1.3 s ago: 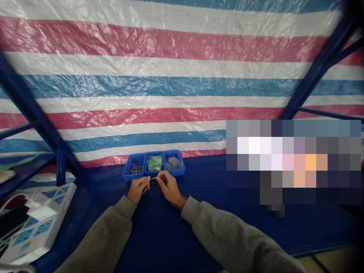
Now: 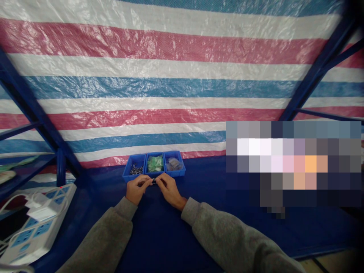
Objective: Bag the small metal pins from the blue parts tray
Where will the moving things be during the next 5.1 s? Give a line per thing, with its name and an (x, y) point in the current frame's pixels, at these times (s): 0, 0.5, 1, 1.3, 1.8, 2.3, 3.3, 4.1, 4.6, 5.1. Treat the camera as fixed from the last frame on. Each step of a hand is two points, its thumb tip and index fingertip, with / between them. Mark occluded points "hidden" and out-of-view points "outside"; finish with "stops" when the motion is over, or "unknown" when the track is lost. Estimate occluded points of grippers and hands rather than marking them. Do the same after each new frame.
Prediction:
small metal pin: (154, 180) (149, 176) (150, 176) (152, 177) (152, 179) (139, 169) hidden hidden hidden hidden
left hand: (151, 180)/(151, 180) (146, 176)/(145, 177) (150, 178)/(151, 176) (151, 180)/(151, 179) (151, 180)/(151, 176) (139, 174)/(140, 171) (154, 183)/(153, 184) (149, 179)/(146, 189) (153, 182)/(151, 183) (148, 178)/(147, 177)
right hand: (158, 179)/(157, 184) (157, 180)/(155, 187) (159, 178)/(157, 183) (160, 178)/(157, 175) (157, 180)/(156, 183) (159, 178)/(158, 189) (159, 181)/(158, 183) (157, 181)/(156, 184) stops

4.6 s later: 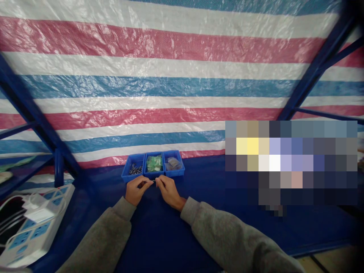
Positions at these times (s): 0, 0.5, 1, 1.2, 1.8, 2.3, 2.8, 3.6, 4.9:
left hand: (152, 182)/(150, 183) (147, 178)/(146, 177) (148, 179)/(147, 180) (148, 179)/(148, 178) (147, 178)/(148, 175) (147, 178)/(148, 174) (151, 181)/(150, 183) (147, 178)/(149, 174) (148, 179)/(150, 175)

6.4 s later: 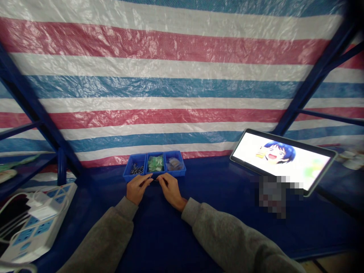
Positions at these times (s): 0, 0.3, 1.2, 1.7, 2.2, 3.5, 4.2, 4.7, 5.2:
left hand: (151, 180)/(152, 174) (150, 179)/(153, 177) (152, 181)/(152, 181) (151, 180)/(149, 186) (151, 181)/(150, 181) (151, 181)/(150, 177) (151, 179)/(151, 179) (149, 178)/(150, 182) (150, 179)/(153, 177)
right hand: (160, 178)/(156, 181) (161, 177)/(157, 180) (160, 178)/(158, 180) (157, 182)/(155, 183) (156, 182)/(154, 188) (157, 181)/(155, 180) (160, 178)/(158, 182) (158, 180)/(156, 184) (157, 181)/(155, 185)

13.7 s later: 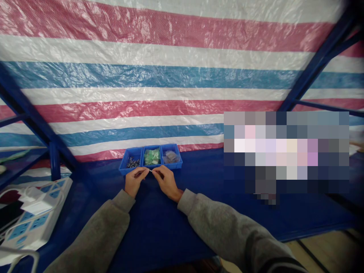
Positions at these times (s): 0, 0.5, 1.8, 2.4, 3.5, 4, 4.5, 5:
left hand: (148, 171)/(148, 171) (147, 171)/(149, 170) (147, 171)/(148, 169) (147, 173)/(149, 172) (141, 168)/(141, 167) (142, 166)/(144, 161) (156, 164)/(159, 152) (158, 159)/(159, 153)
right hand: (155, 172)/(152, 173) (157, 171)/(154, 169) (155, 172)/(152, 171) (154, 172)/(152, 173) (159, 173)/(156, 165) (165, 164)/(159, 160) (171, 162)/(165, 159) (169, 158)/(165, 155)

